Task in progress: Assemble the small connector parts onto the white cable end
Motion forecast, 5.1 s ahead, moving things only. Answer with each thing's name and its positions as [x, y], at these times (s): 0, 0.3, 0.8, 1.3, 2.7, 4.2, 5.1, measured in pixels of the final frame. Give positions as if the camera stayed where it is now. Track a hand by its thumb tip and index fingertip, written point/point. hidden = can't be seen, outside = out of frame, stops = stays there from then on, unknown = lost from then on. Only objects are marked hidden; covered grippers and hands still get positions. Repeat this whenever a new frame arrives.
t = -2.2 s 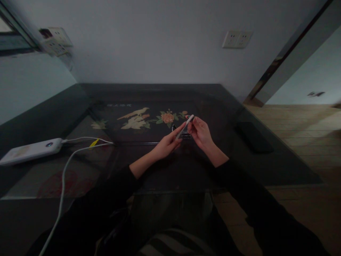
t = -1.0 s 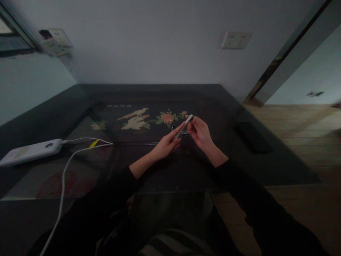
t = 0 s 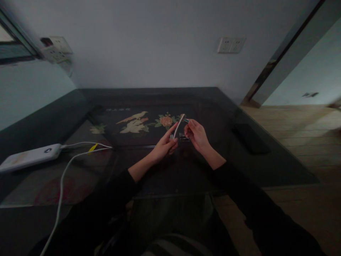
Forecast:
white stick-shaped tool: [178, 126] [174, 125] [171, 125] [172, 126] [174, 128] [179, 126] [179, 128]
small thin metal piece: [188, 120] [182, 123] [174, 134] [173, 132] [176, 131] [189, 119] [188, 121]
left hand: [179, 140]/[176, 124] [178, 138]/[176, 127] [173, 138]/[173, 133] [173, 137]/[173, 136] [172, 137]/[172, 134] [178, 136]/[179, 142] [179, 138]/[177, 144]
right hand: [188, 121]/[186, 125] [183, 124]/[180, 127] [173, 134]/[173, 139] [174, 132]/[172, 138] [175, 131]/[177, 134] [190, 121]/[186, 120] [188, 123]/[185, 123]

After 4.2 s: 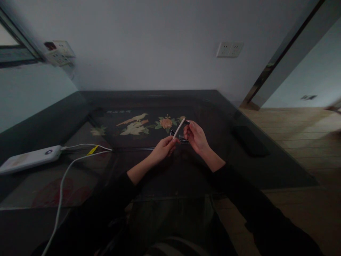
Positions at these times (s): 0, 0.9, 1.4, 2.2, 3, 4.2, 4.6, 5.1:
left hand: [178, 138]/[179, 144] [179, 140]/[177, 146] [181, 143]/[179, 148] [178, 141]/[175, 146] [178, 143]/[179, 128] [179, 144]/[179, 129] [177, 142]/[179, 128] [176, 141]/[176, 127]

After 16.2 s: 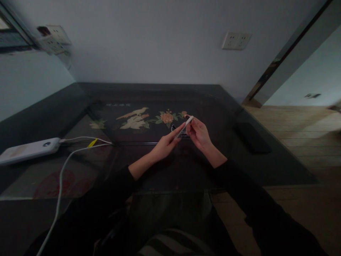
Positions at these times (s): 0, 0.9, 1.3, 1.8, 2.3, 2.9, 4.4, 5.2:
white stick-shaped tool: [185, 127] [182, 125] [185, 126] [179, 123] [185, 126] [179, 124] [182, 125] [179, 123]

